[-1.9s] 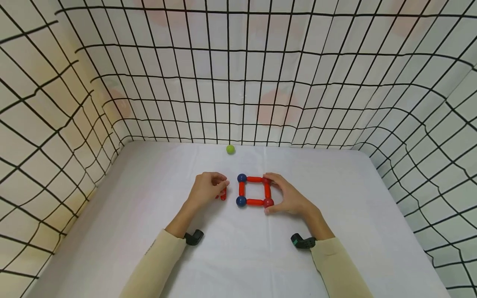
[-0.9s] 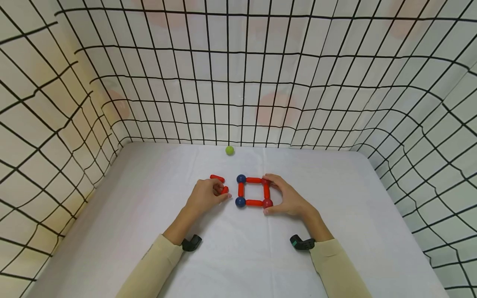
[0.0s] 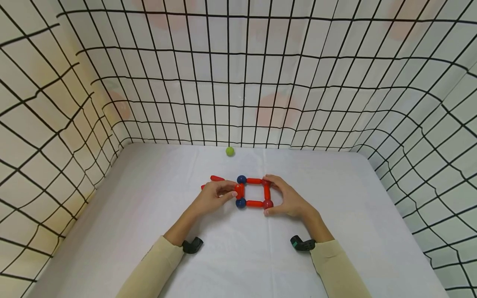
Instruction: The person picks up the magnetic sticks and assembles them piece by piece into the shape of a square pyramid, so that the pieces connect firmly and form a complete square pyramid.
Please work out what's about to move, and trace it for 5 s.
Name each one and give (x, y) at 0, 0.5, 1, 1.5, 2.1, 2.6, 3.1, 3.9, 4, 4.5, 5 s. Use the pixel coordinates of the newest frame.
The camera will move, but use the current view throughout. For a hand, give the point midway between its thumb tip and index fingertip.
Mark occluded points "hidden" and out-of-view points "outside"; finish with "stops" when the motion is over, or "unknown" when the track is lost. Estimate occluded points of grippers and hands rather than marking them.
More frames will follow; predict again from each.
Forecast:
red magnetic stick: (238, 190) (242, 194) (243, 195) (257, 200) (268, 197) (268, 197) (268, 197) (268, 197) (268, 197) (268, 197) (273, 194)
red magnetic stick: hidden hidden hidden hidden (212, 195) (212, 195) (215, 197) (236, 189) (238, 191) (243, 195) (248, 200)
left hand: (241, 190) (245, 193) (243, 191) (240, 191) (245, 202) (227, 197) (222, 200) (241, 190) (242, 191) (247, 193) (240, 189)

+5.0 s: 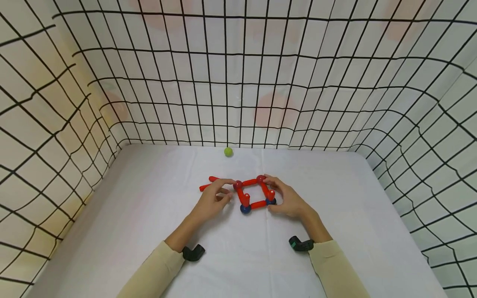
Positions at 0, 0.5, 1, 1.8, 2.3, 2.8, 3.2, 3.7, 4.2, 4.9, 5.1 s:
red magnetic stick: (271, 195) (268, 185) (264, 180) (264, 179) (264, 179) (264, 179) (264, 179) (264, 179) (256, 174) (241, 172) (240, 172)
red magnetic stick: (246, 200) (256, 203) (263, 200) (264, 199) (264, 199) (264, 199) (264, 199) (264, 199) (267, 193) (264, 178) (263, 176)
red magnetic stick: (206, 187) (206, 187) (206, 187) (206, 187) (208, 188) (223, 187) (237, 194) (238, 196) (243, 200) (257, 198) (259, 197)
left hand: (238, 189) (239, 197) (242, 205) (214, 181) (213, 188) (227, 189) (240, 195) (242, 195) (236, 188) (239, 200) (240, 201)

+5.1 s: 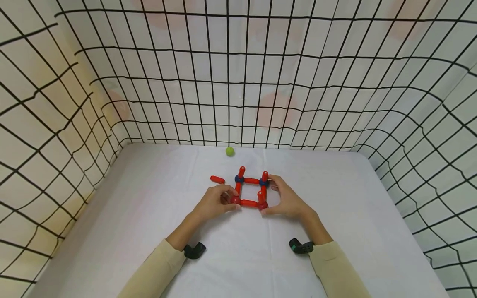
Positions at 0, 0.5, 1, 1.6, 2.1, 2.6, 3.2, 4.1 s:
red magnetic stick: (218, 180) (218, 179) (218, 181) (225, 184) (237, 192) (239, 194) (239, 194) (243, 191)
left hand: (242, 201) (227, 183) (224, 182) (231, 185) (241, 192) (244, 193) (243, 194) (248, 191)

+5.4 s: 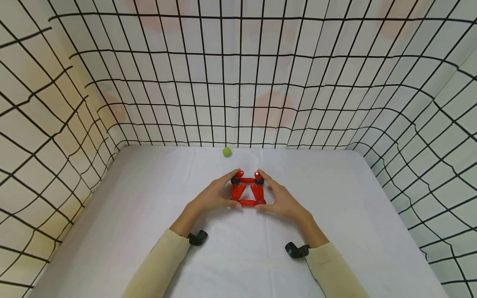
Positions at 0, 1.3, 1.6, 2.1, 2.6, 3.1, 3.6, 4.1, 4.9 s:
green magnetic ball: (227, 151) (227, 151) (227, 151) (227, 151) (224, 157) (228, 163) (239, 175) (247, 181) (247, 181)
left hand: (244, 187) (239, 178) (232, 163) (235, 151) (231, 158) (234, 163) (246, 175) (252, 181) (252, 184)

